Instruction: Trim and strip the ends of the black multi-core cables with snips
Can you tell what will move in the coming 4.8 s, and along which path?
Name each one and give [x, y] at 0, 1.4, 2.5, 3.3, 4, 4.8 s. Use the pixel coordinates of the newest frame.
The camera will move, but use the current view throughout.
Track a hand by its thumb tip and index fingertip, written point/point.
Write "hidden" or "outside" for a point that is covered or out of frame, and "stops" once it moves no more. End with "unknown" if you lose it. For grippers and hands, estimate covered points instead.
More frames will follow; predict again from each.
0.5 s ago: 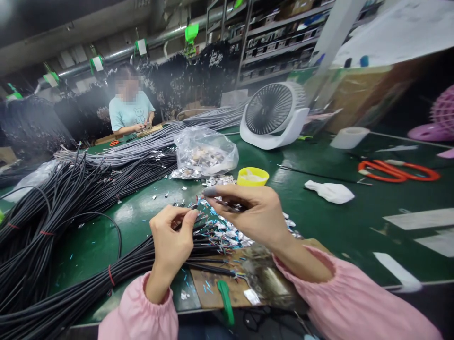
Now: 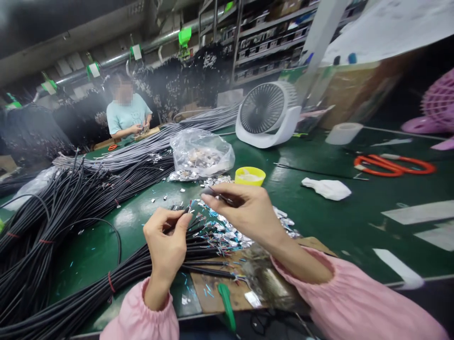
small dark metal snips: [228, 199] [220, 214] [219, 211] [206, 204] [207, 209] [253, 190]
left hand: [186, 213]/[187, 217] [176, 215]/[178, 219] [177, 210]/[182, 222] [183, 213]/[180, 211] [185, 214]/[185, 225] [187, 216]/[188, 227]
right hand: [205, 193]/[202, 196] [191, 206]/[186, 212] [192, 206]/[195, 207] [193, 209]/[192, 208] [209, 198]/[203, 204] [229, 183]/[223, 192]

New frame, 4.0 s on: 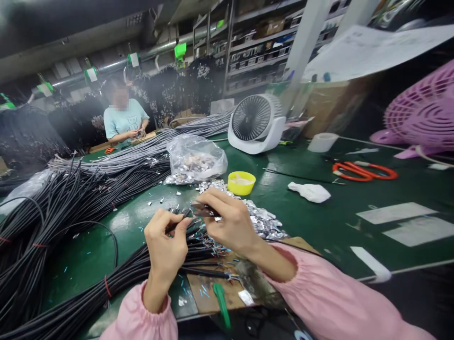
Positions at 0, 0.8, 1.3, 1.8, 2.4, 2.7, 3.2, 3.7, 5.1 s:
small dark metal snips: [205, 211] [247, 193] [214, 213] [220, 198] [219, 209] [212, 221] [222, 206] [241, 196] [225, 213]
left hand: [184, 216]/[184, 226] [185, 218]/[186, 228] [181, 215]/[187, 232] [186, 214]/[191, 231] [182, 214]/[186, 228] [185, 216]/[191, 226] [184, 216]/[191, 232] [184, 216]/[190, 231] [180, 214]/[185, 227]
right hand: [206, 200]/[200, 206] [225, 186]/[219, 195] [194, 206]/[200, 219] [194, 207]/[208, 219] [198, 206]/[193, 210] [203, 208]/[196, 211] [194, 205]/[209, 224] [218, 187]/[218, 202] [202, 207]/[193, 200]

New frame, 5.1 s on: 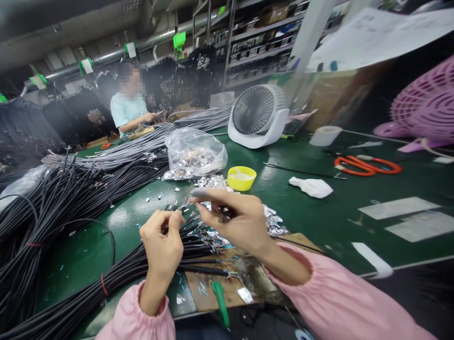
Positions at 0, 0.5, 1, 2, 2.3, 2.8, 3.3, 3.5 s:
small dark metal snips: [224, 211] [224, 204] [226, 199] stops

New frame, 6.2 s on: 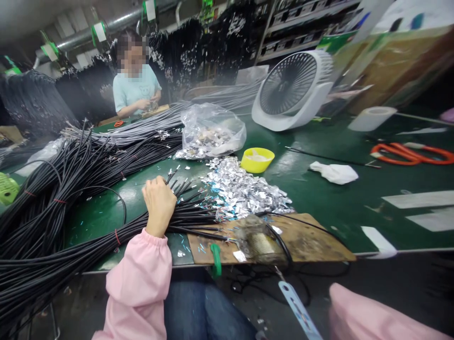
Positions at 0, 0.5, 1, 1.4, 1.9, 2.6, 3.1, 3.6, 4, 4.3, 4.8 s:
small dark metal snips: hidden [223, 169] [221, 177] [223, 175] [215, 180] [220, 178] [213, 199] [219, 224] [214, 178] [232, 172] [210, 174]
black multi-core cable: [167, 184] [176, 183] [177, 184] [178, 187] [179, 181] [182, 179] [186, 182] [200, 206] [184, 193] [176, 183] [173, 185]
left hand: [164, 187]/[165, 184] [180, 183]/[183, 183] [184, 181]/[187, 183] [185, 182]/[191, 190] [179, 174]/[181, 191] [186, 172]/[182, 191] [191, 181]/[186, 202] [206, 203]/[198, 221] [198, 195]/[195, 201] [184, 180]/[184, 188] [184, 179]/[185, 183]

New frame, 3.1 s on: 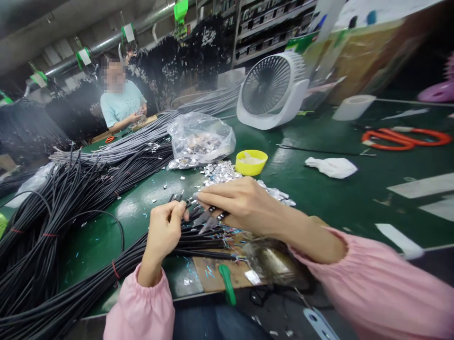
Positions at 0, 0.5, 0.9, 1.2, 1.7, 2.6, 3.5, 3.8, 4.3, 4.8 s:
small dark metal snips: [211, 218] [223, 247] [209, 196] [227, 190] [204, 193] [215, 205] [218, 208] [217, 197] [216, 206] [215, 207]
black multi-core cable: [180, 202] [200, 227] [180, 214] [171, 203] [168, 206] [170, 216] [177, 219] [172, 220] [174, 215] [174, 216]
left hand: [186, 201]/[184, 224] [206, 223]/[200, 244] [195, 216]/[193, 222] [178, 199]/[180, 208] [178, 199]/[180, 202] [177, 204]/[180, 214] [180, 206]/[185, 213] [177, 205]/[181, 210] [173, 207]/[179, 213] [174, 208]/[181, 215]
right hand: [213, 199]/[200, 206] [227, 227]/[253, 242] [203, 211]/[203, 218] [205, 194]/[205, 202] [186, 191]/[181, 196] [192, 196]/[196, 210] [194, 198]/[196, 210] [194, 197]/[189, 193] [189, 201]/[183, 207] [188, 200]/[183, 207]

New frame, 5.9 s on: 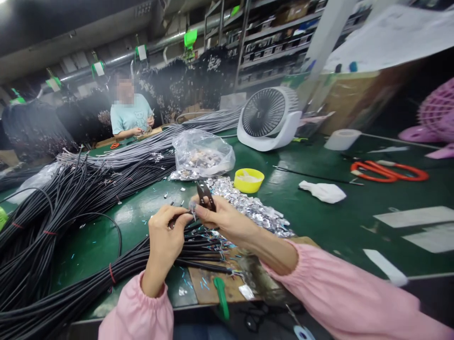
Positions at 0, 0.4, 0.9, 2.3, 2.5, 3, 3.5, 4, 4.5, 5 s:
small dark metal snips: [206, 198] [207, 196] [210, 194] [214, 211] [216, 211] [217, 212] [218, 212] [214, 205] [212, 203] [207, 206]
black multi-core cable: [177, 220] [179, 218] [178, 222] [166, 219] [167, 219] [170, 220] [169, 219] [175, 222] [176, 222] [178, 219]
left hand: [186, 213]/[191, 217] [184, 209]/[190, 228] [189, 213]/[189, 219] [177, 210]/[180, 207] [179, 212]/[183, 207] [180, 212]/[183, 207] [178, 209]/[184, 221] [188, 215]/[191, 221] [187, 214]/[190, 218] [186, 209]/[191, 229]
right hand: [190, 203]/[194, 211] [210, 193]/[206, 195] [189, 200]/[202, 208] [192, 202]/[185, 204] [193, 203]/[186, 212] [192, 203]/[185, 215] [194, 202]/[186, 209] [191, 203]/[201, 209] [188, 208]/[203, 213] [197, 203]/[200, 211]

